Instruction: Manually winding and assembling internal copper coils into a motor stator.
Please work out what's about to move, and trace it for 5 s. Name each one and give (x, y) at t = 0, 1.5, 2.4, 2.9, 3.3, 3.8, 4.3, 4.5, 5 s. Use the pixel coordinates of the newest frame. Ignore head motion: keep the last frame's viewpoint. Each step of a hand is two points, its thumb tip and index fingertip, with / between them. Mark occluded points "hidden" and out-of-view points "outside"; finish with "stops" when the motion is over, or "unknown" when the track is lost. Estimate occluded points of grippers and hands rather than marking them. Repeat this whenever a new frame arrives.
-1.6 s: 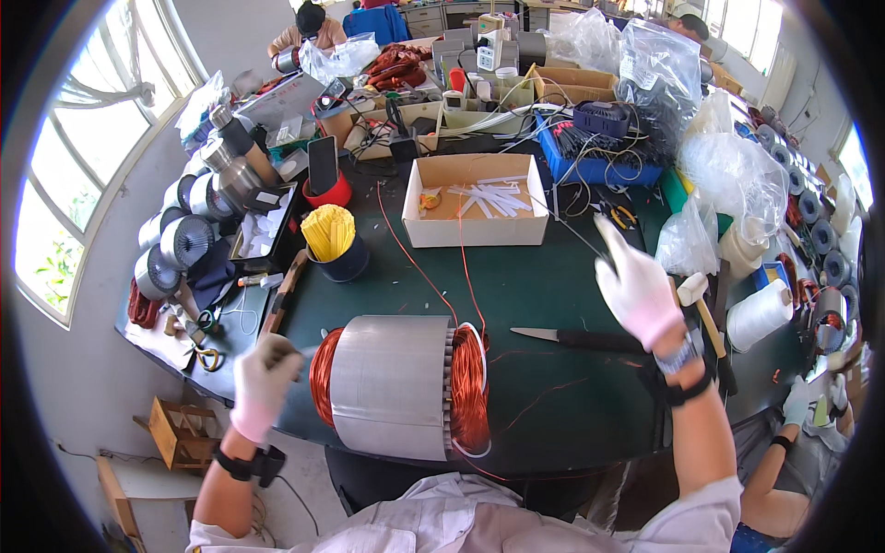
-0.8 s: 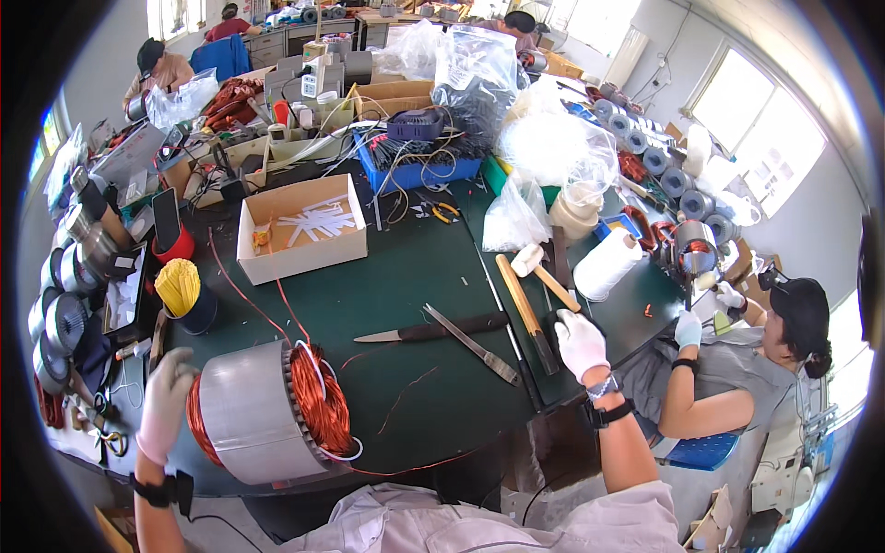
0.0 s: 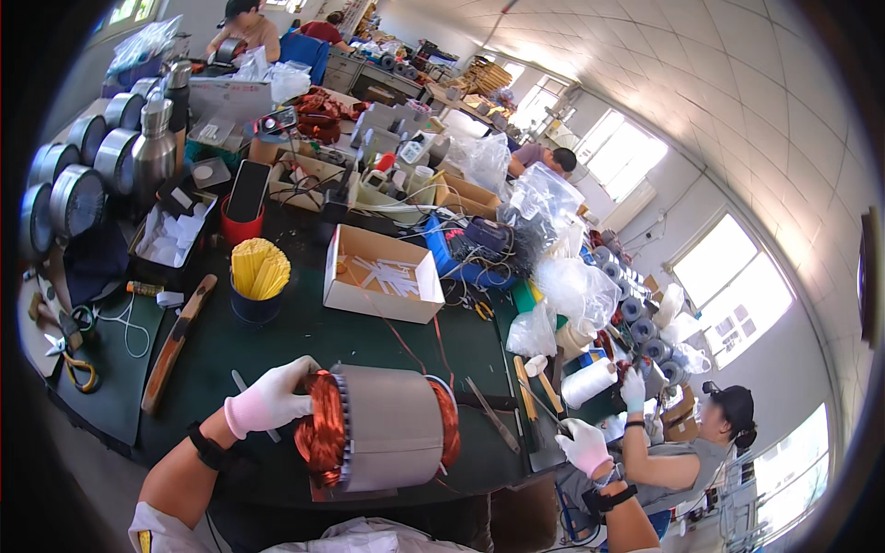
black-handled slot presser with metal foot: (545, 409) (431, 402) (408, 428) (426, 426) (431, 422) (436, 422) (462, 436) (453, 437) (415, 421)
left hand: (319, 403)/(321, 380) (338, 403)/(341, 380) unknown
right hand: (556, 437)/(562, 427) (460, 437)/(451, 422) (411, 433)/(431, 426) (435, 433)/(456, 425) (445, 429)/(465, 423) (451, 423)/(466, 420) (468, 446)/(489, 434) (464, 444)/(486, 434) (434, 429)/(452, 426)

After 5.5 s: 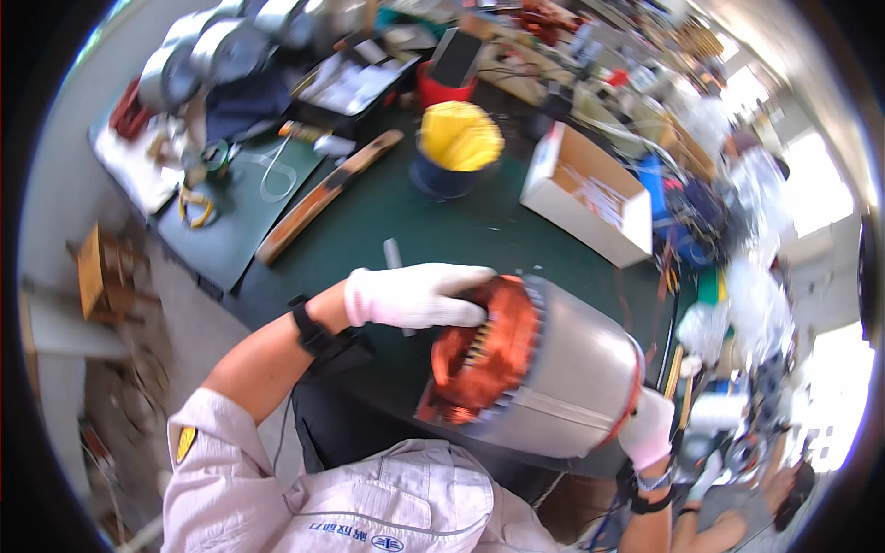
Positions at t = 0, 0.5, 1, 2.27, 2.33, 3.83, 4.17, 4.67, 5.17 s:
black-handled slot presser with metal foot: (581, 352) (591, 337) (630, 395) (635, 429) (635, 429) (570, 339) (576, 350) (586, 370) (558, 354)
left hand: (476, 317)/(493, 281) (500, 319)/(511, 299) (431, 165)/(423, 150) (494, 459)/(512, 459) (488, 447)/(507, 448) (465, 325)/(466, 314) (454, 303)/(445, 293) (447, 299)/(431, 291) (426, 294)/(433, 272)
right hand: (611, 401)/(621, 395) (629, 418)/(642, 381) (635, 419)/(643, 405) (567, 475)/(569, 461) (561, 487)/(560, 479) (611, 402)/(620, 372) (580, 399)/(590, 386) (584, 377)/(596, 377) (590, 380)/(598, 363)

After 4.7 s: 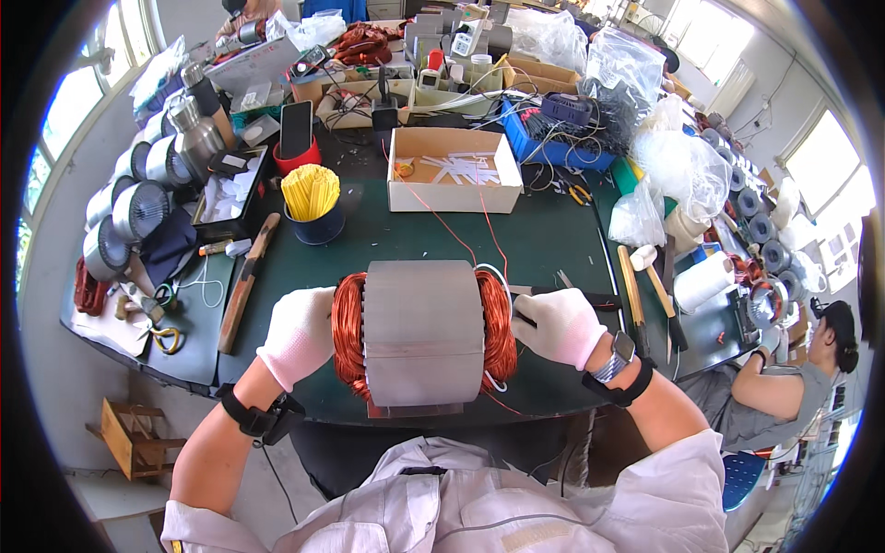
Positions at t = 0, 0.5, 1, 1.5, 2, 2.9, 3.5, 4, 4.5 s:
black-handled slot presser with metal foot: (523, 317) (496, 316) (501, 315) (569, 294) (571, 289) (574, 278) stops
flat grey stick with rounded ends: hidden hidden hidden hidden (348, 325) (346, 312) (371, 315) (335, 254) (469, 319)
left hand: (349, 313)/(339, 314) (340, 318)/(340, 300) (342, 326)/(335, 301) (354, 318)/(350, 303) (321, 335)/(319, 332) (336, 322)/(328, 321) (349, 332)/(341, 322) (398, 242)/(399, 191) unknown
right hand: (514, 323)/(528, 318) (514, 322)/(525, 305) (526, 321)/(536, 302) (594, 309)/(597, 313) (540, 204)/(524, 224) (532, 225)/(524, 243) (521, 235)/(512, 247) (436, 292)/(463, 219) (501, 325)/(508, 326)

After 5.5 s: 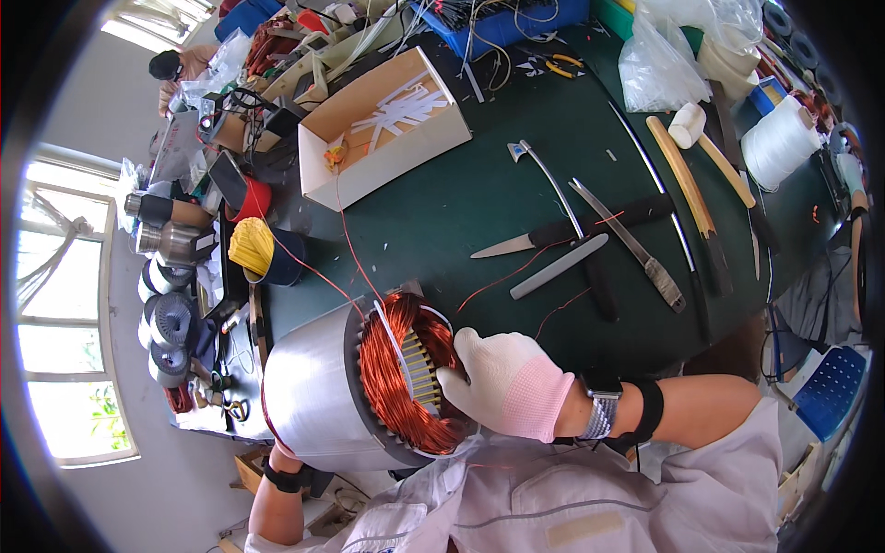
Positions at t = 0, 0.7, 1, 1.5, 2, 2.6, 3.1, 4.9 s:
steel motor stator with copper windings: (357, 384) (352, 384) (351, 374) hidden hidden hidden hidden (381, 345)
long flat metal blade with taped grip: (629, 242) (629, 242) (629, 242) (625, 233) (506, 338) (497, 344) (436, 351) (670, 172)
right hand: (440, 375)/(470, 360) (422, 337)/(427, 311) (421, 330)/(427, 306) (655, 279)/(656, 266) (570, 341)/(527, 332) (556, 343)/(529, 337) (479, 356)/(482, 344) (550, 275)/(557, 254)

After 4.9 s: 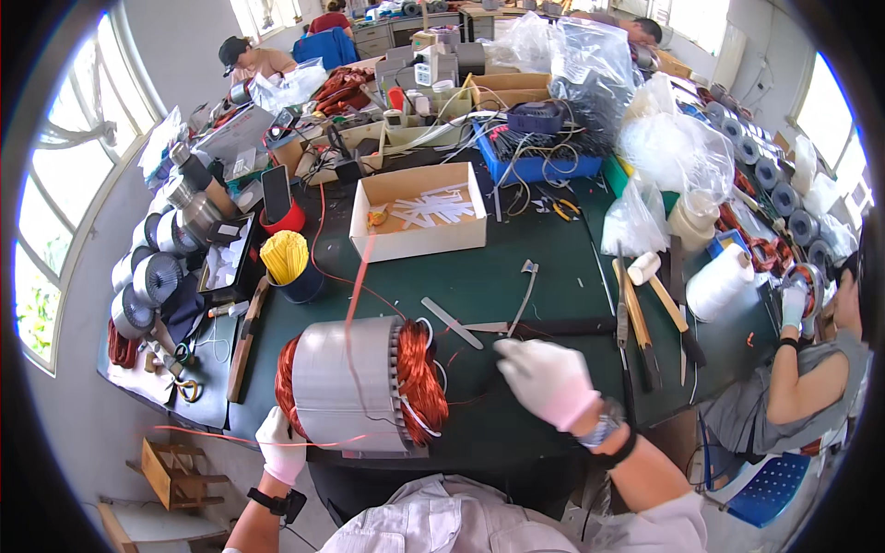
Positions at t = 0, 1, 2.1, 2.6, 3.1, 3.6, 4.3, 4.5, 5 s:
steel motor stator with copper windings: (357, 384) (376, 378) (388, 367) (382, 376) (383, 374) (388, 369) (393, 364) (391, 367) (384, 371)
black-handled slot presser with metal foot: (517, 318) (499, 388) (451, 373) (457, 371) (500, 383) (497, 397) (496, 404) (497, 406) (483, 394)
left hand: (296, 419)/(294, 418) (246, 331)/(249, 305) (245, 346)/(251, 318) (245, 348)/(255, 330) stops
right hand: (521, 355)/(528, 342) (542, 415)/(515, 389) (455, 395)/(470, 384) (509, 393)/(480, 381) (555, 399)/(522, 389) (548, 414)/(521, 404) (546, 423)/(523, 411) (539, 426)/(522, 411) (533, 416)/(512, 402)

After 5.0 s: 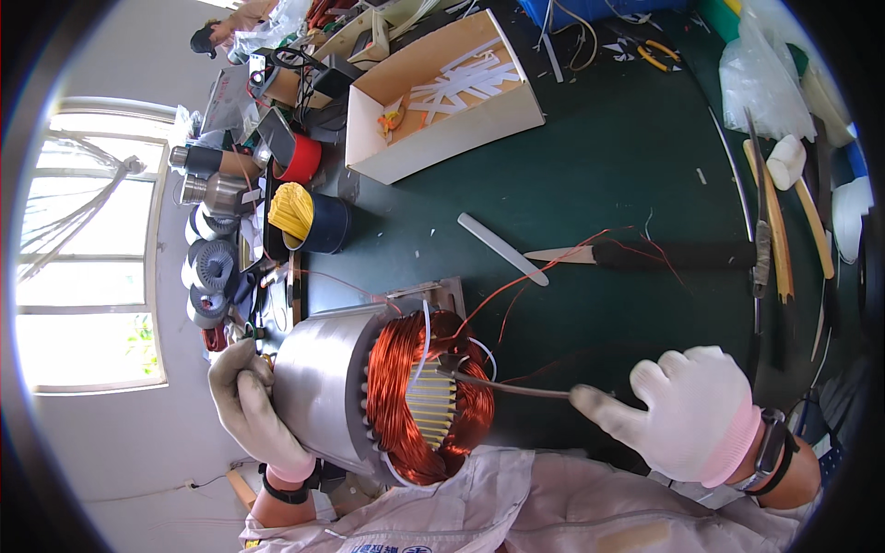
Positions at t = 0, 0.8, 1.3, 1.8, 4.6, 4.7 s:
steel motor stator with copper windings: (378, 395) (402, 374) stops
black-handled slot presser with metal foot: (546, 393) (673, 339) (654, 362) (628, 390) hidden hidden
left hand: (244, 367)/(249, 339) (396, 378)/(389, 352) (422, 389)/(403, 354) (320, 296)/(315, 278) (354, 344)/(360, 341) (353, 343)/(361, 340)
right hand: (620, 415)/(594, 393) (639, 344)/(662, 332) (669, 343)/(685, 299) (603, 375)/(590, 346) (582, 364)/(616, 346) (574, 357)/(611, 342)

